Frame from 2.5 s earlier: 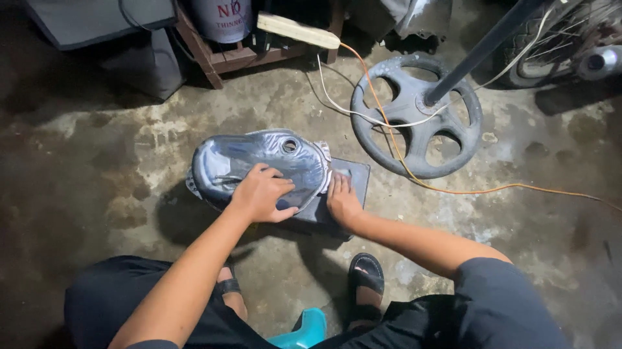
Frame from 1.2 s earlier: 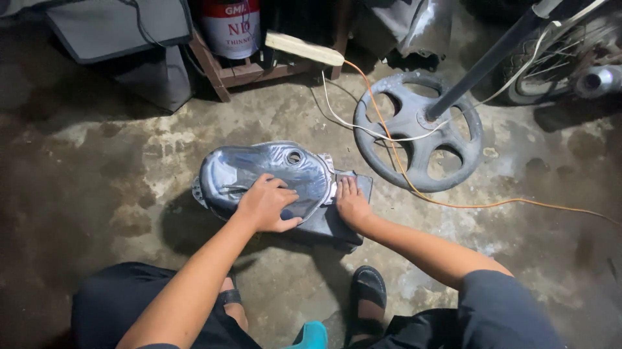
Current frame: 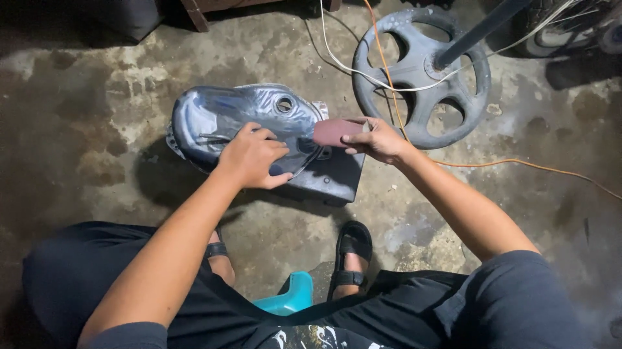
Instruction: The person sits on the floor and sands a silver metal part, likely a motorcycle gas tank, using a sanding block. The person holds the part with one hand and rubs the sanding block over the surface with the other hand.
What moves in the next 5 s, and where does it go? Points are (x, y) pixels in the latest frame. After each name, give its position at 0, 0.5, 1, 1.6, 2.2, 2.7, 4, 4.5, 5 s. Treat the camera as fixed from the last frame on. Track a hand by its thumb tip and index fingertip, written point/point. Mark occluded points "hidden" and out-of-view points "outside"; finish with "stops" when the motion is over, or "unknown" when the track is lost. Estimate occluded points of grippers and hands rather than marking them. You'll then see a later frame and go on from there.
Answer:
reddish-brown folded sandpaper: (336, 133) (342, 123) (324, 151) (324, 164) (315, 173) (318, 168) (342, 162) (336, 164) (343, 151)
left hand: (288, 175)/(285, 152) (288, 175)/(284, 153) (289, 178)/(285, 154) (289, 177)/(285, 154) (289, 177)/(286, 154) (288, 177)/(283, 155) (285, 178)/(275, 162) stops
right hand: (343, 137)/(341, 122) (347, 133)/(350, 122) (337, 153)/(331, 147) (331, 160)/(322, 151) (323, 193)/(318, 162) (312, 184)/(316, 158) (312, 179)/(325, 149) (317, 173)/(321, 154) (323, 159)/(329, 141)

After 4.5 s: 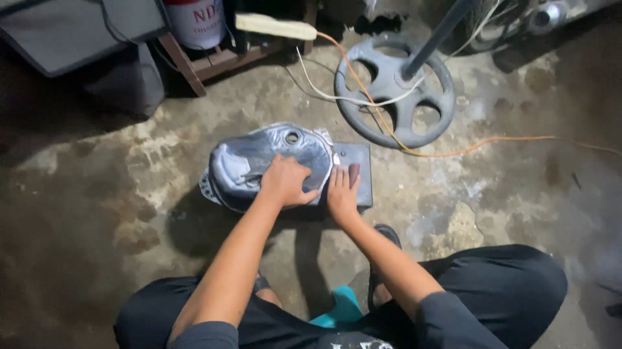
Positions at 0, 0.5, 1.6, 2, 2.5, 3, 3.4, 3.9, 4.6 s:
right hand: (334, 184)/(333, 168) (335, 172)/(336, 155) (335, 178)/(334, 161) (338, 185)/(336, 167) (336, 179)/(337, 162) (337, 172)/(338, 156) (339, 173)/(339, 157) (338, 189)/(337, 171) (337, 186)/(336, 169)

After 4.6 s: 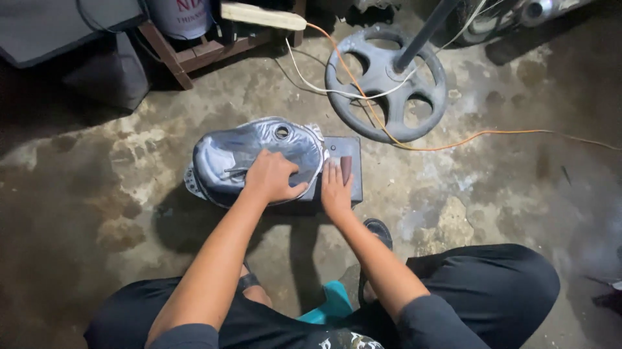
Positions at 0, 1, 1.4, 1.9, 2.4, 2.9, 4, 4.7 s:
reddish-brown folded sandpaper: (341, 165) (342, 156) (342, 157) (341, 152) (342, 159) (343, 152) stops
right hand: (327, 183)/(326, 165) (330, 173)/(327, 156) (333, 176)/(327, 158) (332, 169)/(327, 150) (333, 178)/(328, 161) (334, 167)/(329, 151) stops

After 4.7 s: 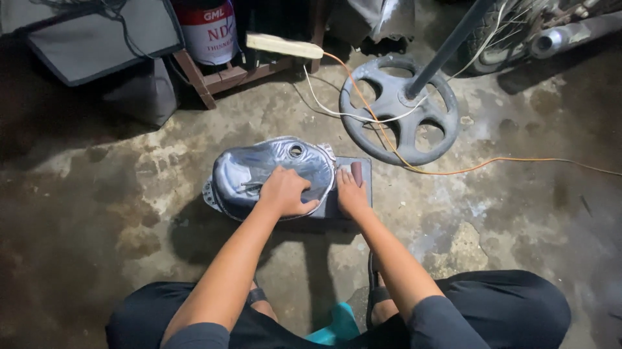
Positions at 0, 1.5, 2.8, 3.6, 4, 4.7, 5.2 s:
left hand: (317, 201)/(303, 193) (317, 202)/(301, 192) (305, 213)/(305, 189) (311, 204)/(309, 188) stops
right hand: (343, 189)/(338, 170) (323, 201)/(335, 166) (326, 203)/(335, 175) (330, 197)/(337, 168) (332, 197)/(338, 167) (328, 194)/(339, 169) (333, 208)/(338, 174)

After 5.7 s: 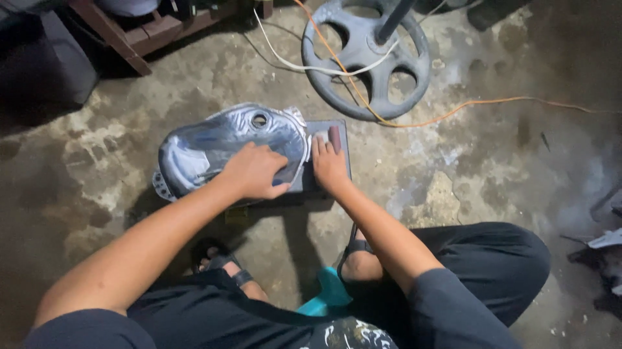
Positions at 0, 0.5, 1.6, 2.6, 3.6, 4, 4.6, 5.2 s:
reddish-brown folded sandpaper: (328, 138) (328, 137) (328, 134) (333, 162) (327, 155) (327, 159) (323, 157) (323, 150)
right hand: (318, 157)/(314, 139) (316, 159)/(313, 139) (315, 152)/(314, 133) (314, 183)/(311, 156) (299, 181)/(310, 148) (307, 177)/(311, 150) (313, 179)/(306, 153) (316, 175)/(306, 152)

